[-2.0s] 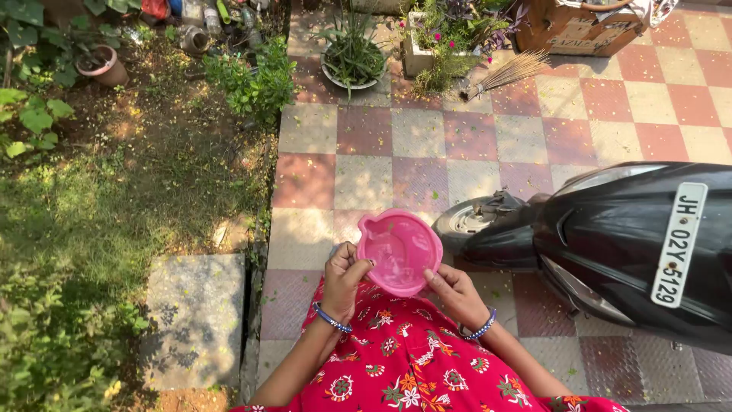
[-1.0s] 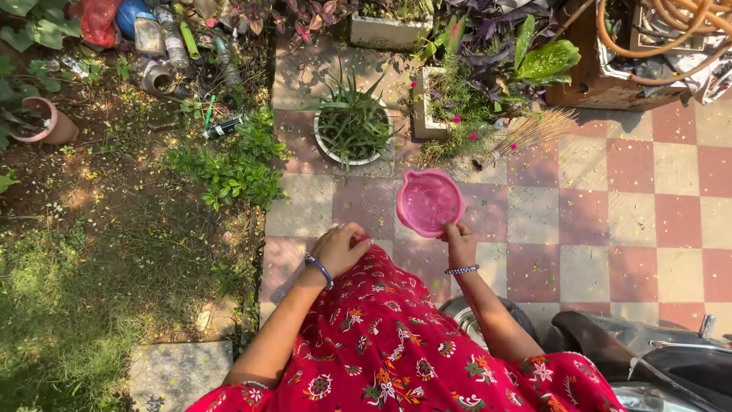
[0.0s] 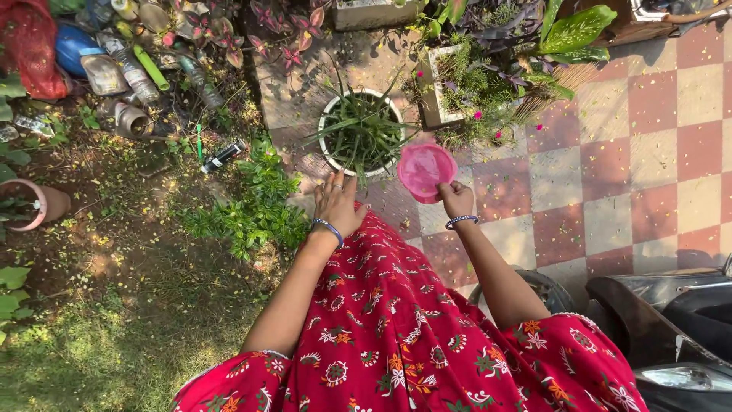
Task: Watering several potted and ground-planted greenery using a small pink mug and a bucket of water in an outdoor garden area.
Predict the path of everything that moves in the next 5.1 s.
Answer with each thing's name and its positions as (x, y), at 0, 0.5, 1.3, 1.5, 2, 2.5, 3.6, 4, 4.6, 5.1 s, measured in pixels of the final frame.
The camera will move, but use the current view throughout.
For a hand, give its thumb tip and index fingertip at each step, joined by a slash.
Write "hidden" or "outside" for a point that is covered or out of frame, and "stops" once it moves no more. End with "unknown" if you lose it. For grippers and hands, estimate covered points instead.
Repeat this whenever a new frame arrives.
pink plastic mug: (427, 172) (426, 164) (442, 146) (455, 168) (437, 190) (460, 202) (509, 266) (563, 323) (601, 178) (617, 89)
left hand: (366, 208)/(352, 176) (361, 208)/(347, 176) (363, 212)/(352, 180) (366, 212)/(355, 180) (363, 221)/(353, 191) (362, 224)/(352, 193) (421, 266)/(413, 239) (491, 283)/(484, 255) (516, 204)/(503, 180) (566, 145)/(548, 122)
right hand: (441, 183)/(439, 189) (441, 178)/(436, 183) (455, 158)/(451, 163) (466, 185)/(462, 191) (446, 194)/(450, 202) (468, 217)/(461, 225) (522, 288)/(512, 290) (572, 342)/(563, 343) (620, 179)/(608, 191) (636, 96)/(626, 110)

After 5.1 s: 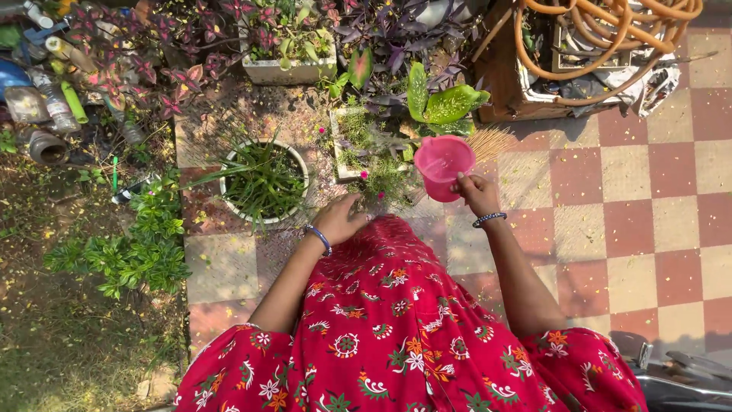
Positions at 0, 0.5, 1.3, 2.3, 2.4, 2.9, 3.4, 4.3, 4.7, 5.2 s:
pink plastic mug: (444, 166) (461, 149) (490, 139) (492, 118) (486, 124) (453, 113) (484, 137) (492, 151) (480, 114) (414, 173)
left hand: (365, 217)/(357, 193) (396, 203)/(377, 187) (419, 200)/(394, 188) (416, 194)/(394, 181) (416, 194)/(393, 179) (422, 196)/(399, 179) (422, 191)/(399, 174) (430, 192)/(407, 175) (430, 205)/(406, 188) (394, 270)/(368, 262)
right hand: (459, 175)/(455, 187) (467, 146)/(473, 157) (497, 139)/(500, 144) (498, 124)/(504, 126) (489, 132)/(497, 129) (471, 120)/(474, 125) (485, 143)/(492, 140) (493, 149)/(500, 147) (460, 121)/(474, 112) (427, 173)/(430, 178)

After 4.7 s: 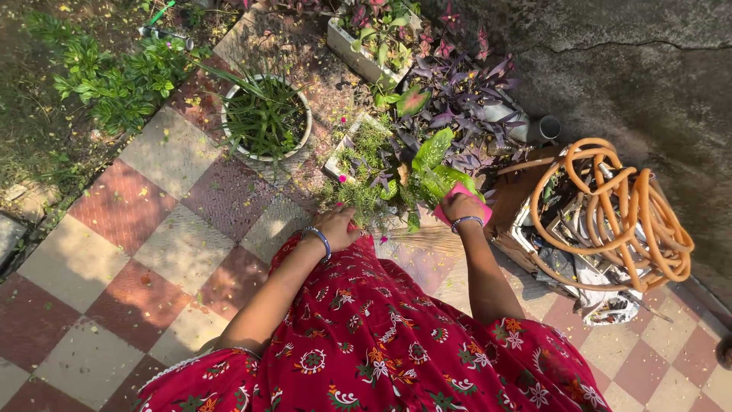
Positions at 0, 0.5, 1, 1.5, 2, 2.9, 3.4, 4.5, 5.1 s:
pink plastic mug: (461, 206) (372, 204) (88, 276) outside outside outside outside outside outside
left hand: (358, 233)/(353, 206) (283, 258)/(271, 236) (129, 350)/(109, 339) outside outside outside outside outside unknown
right hand: (442, 197)/(458, 201) (382, 212)/(382, 218) (126, 283)/(140, 281) outside outside outside outside outside outside

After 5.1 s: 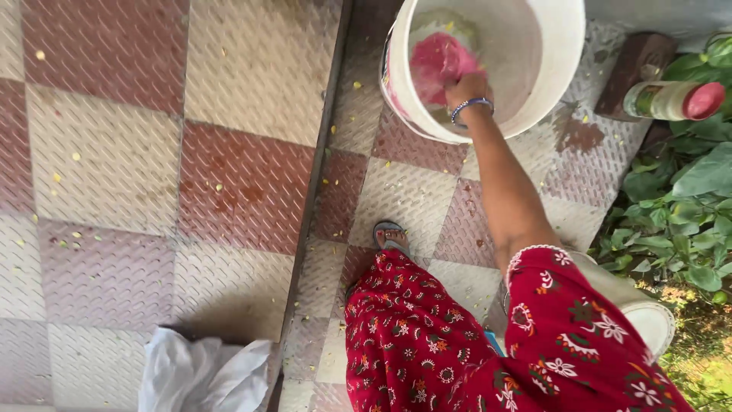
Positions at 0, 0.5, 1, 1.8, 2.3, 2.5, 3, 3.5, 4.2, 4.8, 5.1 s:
pink plastic mug: (441, 66) (493, 93) (653, 253) outside outside outside outside outside outside outside outside
white cloth: (215, 361) outside hidden hidden hidden hidden hidden hidden hidden hidden hidden
right hand: (450, 80)/(458, 88) (501, 128)/(491, 135) (654, 308)/(628, 306) outside outside outside outside outside outside outside outside

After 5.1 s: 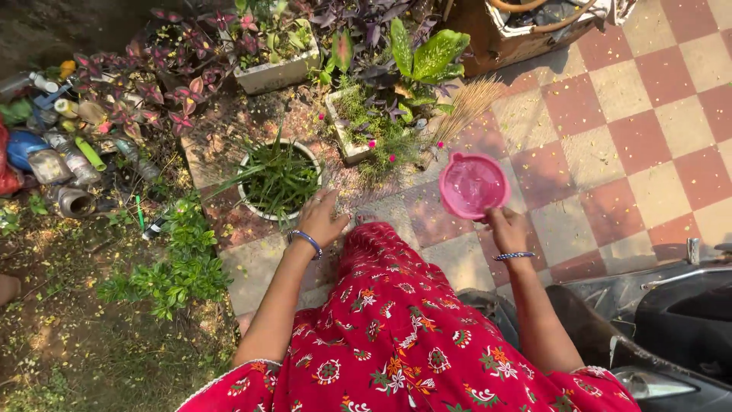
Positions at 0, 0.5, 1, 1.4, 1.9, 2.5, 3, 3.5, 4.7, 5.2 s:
pink plastic mug: (474, 187) (447, 100) (461, 99) (470, 89) (432, 108) (446, 86) (446, 88) (402, 50) outside outside
left hand: (348, 216)/(335, 189) (373, 144)/(360, 125) (369, 138)/(355, 122) (362, 128)/(349, 114) (348, 116)/(338, 103) (340, 114)/(328, 103) (326, 114)/(315, 101) (313, 91)/(303, 76) (363, 62)/(386, 34) unknown
right hand: (491, 206)/(484, 213) (464, 109)/(458, 123) (477, 100)/(476, 115) (484, 99)/(479, 110) (449, 110)/(450, 123) (459, 89)/(457, 105) (459, 102)/(453, 111) (416, 43)/(415, 61) outside outside/(457, 5)

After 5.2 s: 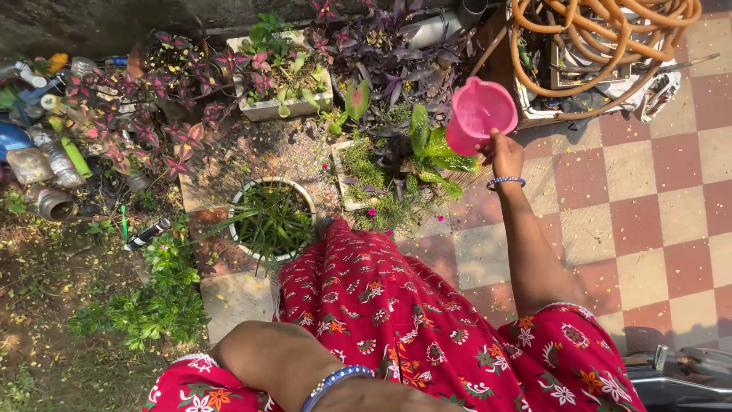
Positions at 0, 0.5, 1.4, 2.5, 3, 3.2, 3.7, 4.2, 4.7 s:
pink plastic mug: (480, 116) (474, 140) (439, 144) (442, 120) (458, 31) (461, 62) (483, 29) (465, 90) (455, 92)
right hand: (496, 127)/(487, 140) (486, 135)/(481, 154) (452, 135)/(449, 154) (445, 110)/(454, 123) (461, 43)/(461, 56) (471, 62)/(470, 75) (471, 33)/(491, 37) (478, 94)/(471, 106) (437, 90)/(452, 90)

